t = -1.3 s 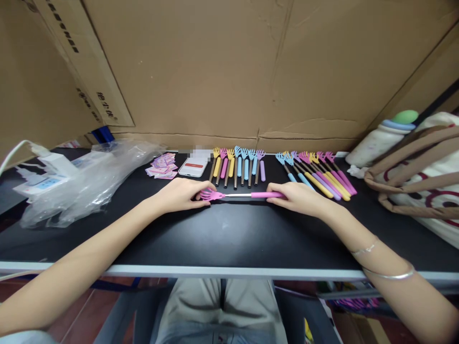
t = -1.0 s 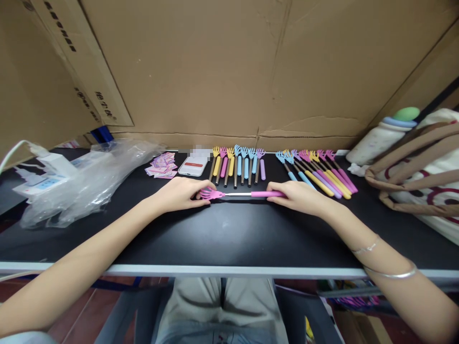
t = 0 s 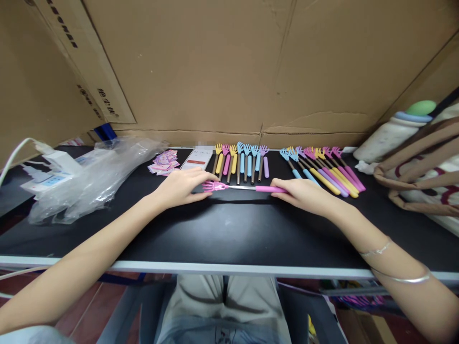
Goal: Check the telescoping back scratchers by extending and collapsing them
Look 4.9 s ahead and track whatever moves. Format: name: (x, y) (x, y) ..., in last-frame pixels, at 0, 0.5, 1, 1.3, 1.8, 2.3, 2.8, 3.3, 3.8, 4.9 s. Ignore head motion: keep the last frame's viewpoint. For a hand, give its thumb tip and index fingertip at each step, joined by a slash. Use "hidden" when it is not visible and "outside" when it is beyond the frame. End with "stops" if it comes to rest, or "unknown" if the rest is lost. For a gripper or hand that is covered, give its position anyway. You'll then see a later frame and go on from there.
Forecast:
left hand: (212, 192)/(215, 181) (211, 192)/(215, 182) (211, 192)/(215, 183) (211, 193)/(215, 183) (210, 193)/(214, 184) (210, 193)/(214, 184) (210, 193)/(214, 184) (210, 193)/(214, 184) (210, 194)/(214, 184) (221, 193)/(215, 192)
right hand: (272, 193)/(277, 196) (272, 195)/(277, 196) (273, 196)/(277, 197) (272, 195)/(278, 197) (272, 196)/(278, 197) (272, 195)/(278, 198) (272, 196)/(279, 198) (272, 197)/(279, 199) (272, 195)/(279, 198) (266, 192)/(268, 192)

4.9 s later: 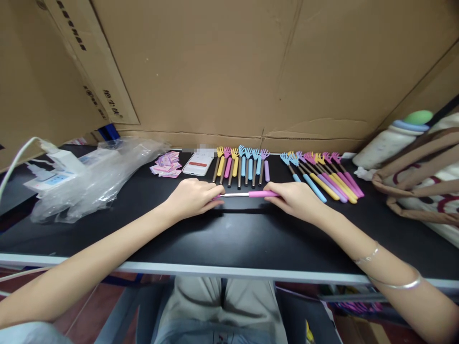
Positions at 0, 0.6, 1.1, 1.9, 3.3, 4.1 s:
pink telescoping back scratcher: (241, 195) (260, 178) (249, 186) (256, 184) (253, 165) (248, 184)
left hand: (222, 196)/(216, 195) (244, 175)/(234, 174) (203, 183)/(195, 184) (147, 177)/(147, 180) (151, 162)/(150, 161) (229, 183)/(223, 184)
right hand: (266, 196)/(268, 196) (258, 181)/(265, 182) (283, 189)/(293, 192) (363, 193)/(366, 197) (345, 174)/(349, 172) (249, 187)/(257, 187)

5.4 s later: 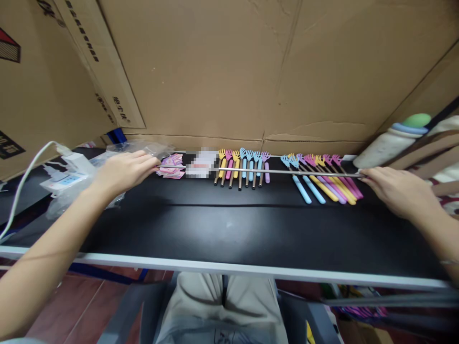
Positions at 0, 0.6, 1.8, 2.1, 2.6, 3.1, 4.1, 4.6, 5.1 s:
pink telescoping back scratcher: (258, 171) (249, 179) (251, 170) (254, 172) (248, 173) (253, 194) (252, 174) (252, 174) (249, 186)
left hand: (158, 167)/(153, 167) (209, 175)/(205, 177) (146, 164)/(141, 169) (154, 166)/(151, 166) (192, 164)/(189, 168) (235, 189)/(228, 196) (148, 165)/(143, 169) (151, 166)/(149, 168) (208, 180)/(202, 185)
right hand: (359, 183)/(360, 177) (281, 181)/(284, 184) (353, 181)/(351, 176) (355, 183)/(352, 178) (299, 183)/(300, 184) (257, 195)/(262, 199) (353, 187)/(352, 185) (345, 189)/(342, 185) (281, 188)/(285, 191)

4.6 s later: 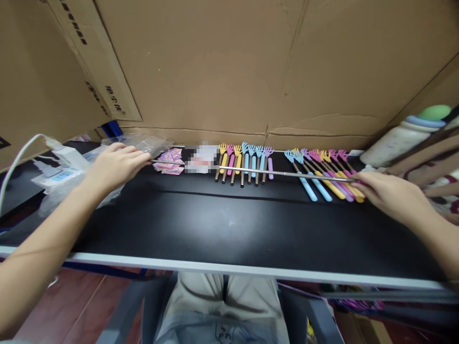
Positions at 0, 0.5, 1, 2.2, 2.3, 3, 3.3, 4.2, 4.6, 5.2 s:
pink telescoping back scratcher: (255, 171) (251, 183) (253, 189) (251, 173) (251, 170) (258, 173) (257, 171) (256, 192) (255, 179) (252, 168)
left hand: (148, 162)/(146, 164) (208, 177)/(202, 182) (235, 188)/(227, 193) (170, 168)/(166, 167) (162, 166)/(158, 165) (158, 168)/(160, 166) (164, 166)/(165, 166) (240, 191)/(231, 193) (200, 170)/(195, 173) (130, 156)/(128, 159)
right hand: (352, 187)/(349, 182) (285, 185)/(289, 189) (256, 190)/(263, 194) (327, 179)/(325, 177) (339, 178)/(336, 176) (355, 182)/(348, 179) (348, 181)/(340, 178) (259, 192)/(260, 194) (304, 182)/(304, 183) (364, 183)/(363, 184)

